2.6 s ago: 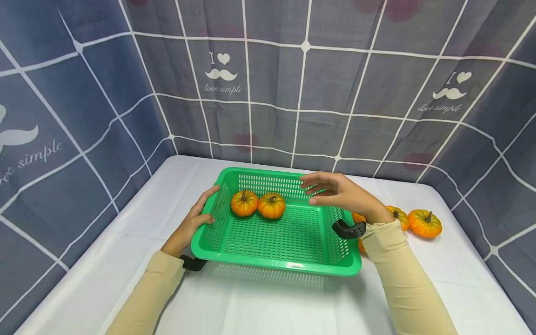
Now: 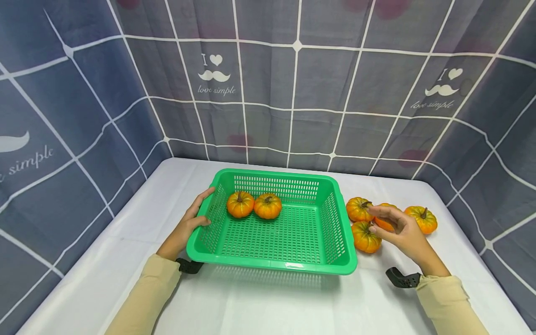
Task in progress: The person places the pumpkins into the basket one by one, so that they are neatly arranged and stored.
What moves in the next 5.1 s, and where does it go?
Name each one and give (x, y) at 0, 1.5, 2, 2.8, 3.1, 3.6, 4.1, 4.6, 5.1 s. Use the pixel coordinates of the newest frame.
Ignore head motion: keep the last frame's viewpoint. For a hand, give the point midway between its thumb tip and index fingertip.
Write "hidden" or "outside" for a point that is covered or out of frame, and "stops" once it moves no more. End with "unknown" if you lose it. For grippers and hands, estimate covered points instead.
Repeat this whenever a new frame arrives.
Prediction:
small orange pumpkin: (366, 237) (366, 236) (369, 235) (375, 229) (376, 224) (373, 219) (363, 214) (353, 211) (343, 209)
right hand: (372, 221) (369, 238) (372, 236) (380, 230) (380, 226) (377, 221) (367, 215) (357, 212) (347, 210)

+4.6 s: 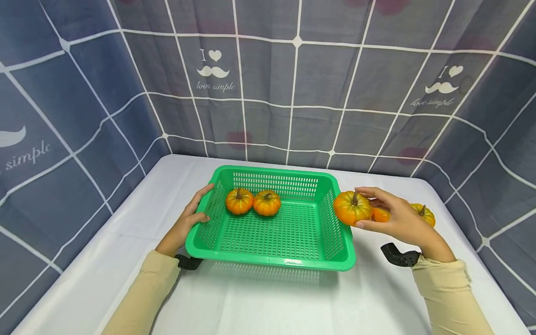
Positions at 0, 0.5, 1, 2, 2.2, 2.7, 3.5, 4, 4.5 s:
small orange pumpkin: (353, 207) (342, 206) (329, 203) (308, 199) (304, 198) (299, 199) (297, 201) (296, 203) (296, 206)
right hand: (356, 209) (346, 207) (332, 204) (309, 198) (306, 198) (299, 199) (297, 200) (298, 202) (298, 206)

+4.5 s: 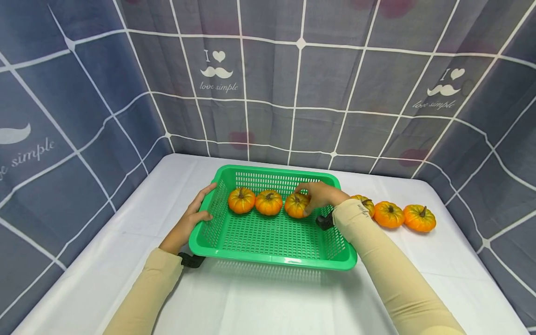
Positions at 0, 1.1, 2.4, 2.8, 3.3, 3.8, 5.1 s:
right hand: (299, 206) (299, 197) (314, 188) (322, 187) (339, 187) (351, 192) (387, 196)

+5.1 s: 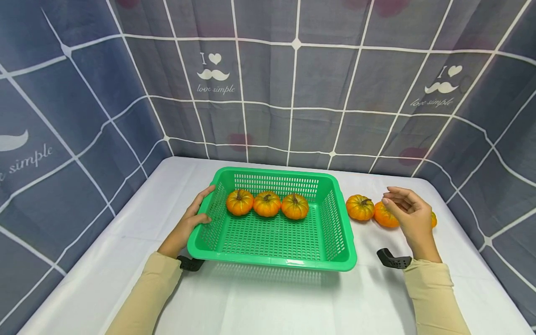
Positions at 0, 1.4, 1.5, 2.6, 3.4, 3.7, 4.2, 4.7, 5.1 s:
small orange pumpkin: (432, 220) (432, 220) (432, 220) (420, 216) (426, 213) (428, 209) (426, 204) (421, 198) (416, 193)
right hand: (386, 195) (429, 206) (432, 207) (431, 219) (436, 215) (437, 212) (433, 205) (428, 199) (423, 195)

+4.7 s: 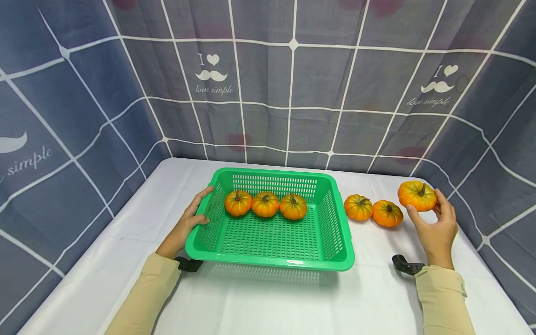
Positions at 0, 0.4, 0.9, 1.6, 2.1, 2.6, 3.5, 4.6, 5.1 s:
small orange pumpkin: (417, 196) (411, 192) (400, 189) (382, 188) (365, 190) (345, 196) (313, 201) (278, 213) (266, 216)
right hand: (426, 198) (420, 194) (407, 191) (392, 190) (372, 192) (352, 198) (319, 202) (280, 212) (269, 214)

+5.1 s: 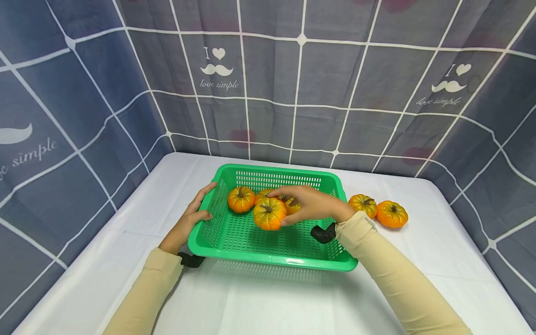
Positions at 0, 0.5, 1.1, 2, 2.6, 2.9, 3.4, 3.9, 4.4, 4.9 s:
small orange pumpkin: (270, 214) (260, 218) (250, 226) (237, 228) stops
right hand: (273, 212) (262, 217) (252, 224) (241, 225) (237, 221) (239, 218) (244, 212) (254, 210) (269, 200) (284, 199)

